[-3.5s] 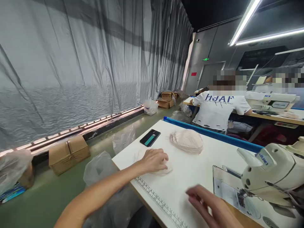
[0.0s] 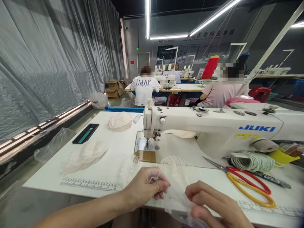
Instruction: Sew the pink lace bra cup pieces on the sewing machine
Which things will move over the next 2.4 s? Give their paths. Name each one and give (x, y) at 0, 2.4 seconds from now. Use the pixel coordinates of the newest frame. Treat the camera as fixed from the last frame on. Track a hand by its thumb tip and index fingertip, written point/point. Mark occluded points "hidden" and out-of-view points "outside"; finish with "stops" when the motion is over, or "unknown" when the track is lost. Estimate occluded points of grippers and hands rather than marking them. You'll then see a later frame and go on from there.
sheer mesh lining piece: (178, 195) (169, 222)
left hand: (174, 181)/(168, 187) (165, 210)/(162, 220)

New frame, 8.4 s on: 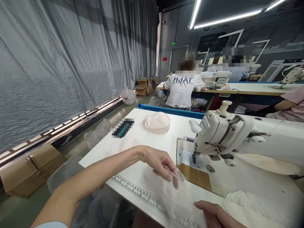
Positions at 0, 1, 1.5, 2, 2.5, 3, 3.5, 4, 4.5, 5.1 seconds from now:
pink lace bra cup piece: (170, 190) (193, 188) (190, 185) (191, 182) (191, 183) (193, 184) (193, 186) (196, 179) (196, 175) (200, 171)
sheer mesh lining piece: (166, 199) (188, 202) (186, 195) (184, 192) (185, 192) (187, 193) hidden hidden hidden hidden
left hand: (173, 184)/(177, 190) (187, 167)/(184, 169) (199, 169)/(195, 173) (187, 163)/(186, 163) (183, 162)/(186, 156) (187, 166)/(187, 167) (191, 172)/(191, 168) (193, 163)/(194, 164) (196, 164)/(192, 165) (195, 170)/(197, 172)

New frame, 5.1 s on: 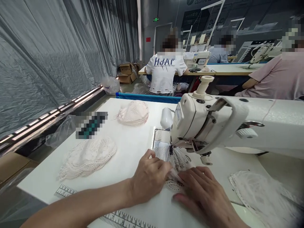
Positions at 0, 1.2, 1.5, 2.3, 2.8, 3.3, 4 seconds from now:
pink lace bra cup piece: (174, 168) (173, 167) (172, 163) (170, 148) (170, 150) (167, 148) (165, 148)
left hand: (168, 168)/(171, 169) (170, 179)/(174, 185) (173, 183)/(174, 184) (181, 183)/(172, 164) (178, 178)/(172, 166) (170, 168)/(168, 169) (166, 168)/(163, 162)
right hand: (181, 185)/(179, 180) (187, 190)/(179, 194) (183, 207)/(179, 188) (179, 187)/(177, 165) (179, 192)/(177, 171) unknown

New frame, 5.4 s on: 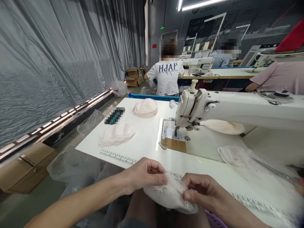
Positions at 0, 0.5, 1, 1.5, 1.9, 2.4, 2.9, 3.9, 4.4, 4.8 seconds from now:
pink lace bra cup piece: (171, 193) (175, 222) (177, 227) (176, 226) (176, 226) outside outside outside outside outside
left hand: (172, 187)/(166, 179) (174, 226)/(172, 209) (173, 223)/(170, 217) (175, 223)/(171, 221) outside/(172, 219) (179, 227)/(169, 221) outside outside outside (179, 222)/(174, 226)
right hand: (182, 193)/(186, 199) outside (190, 222)/outside (184, 226)/outside outside outside outside outside outside (186, 227)/outside

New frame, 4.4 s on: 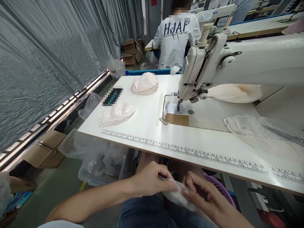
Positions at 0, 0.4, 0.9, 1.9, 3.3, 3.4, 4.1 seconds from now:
right hand: (182, 190)/(197, 196) (185, 188)/(193, 196) (186, 214)/(183, 195) (180, 188)/(180, 189) (181, 184)/(181, 192) (182, 186)/(181, 194) (180, 185)/(178, 184)

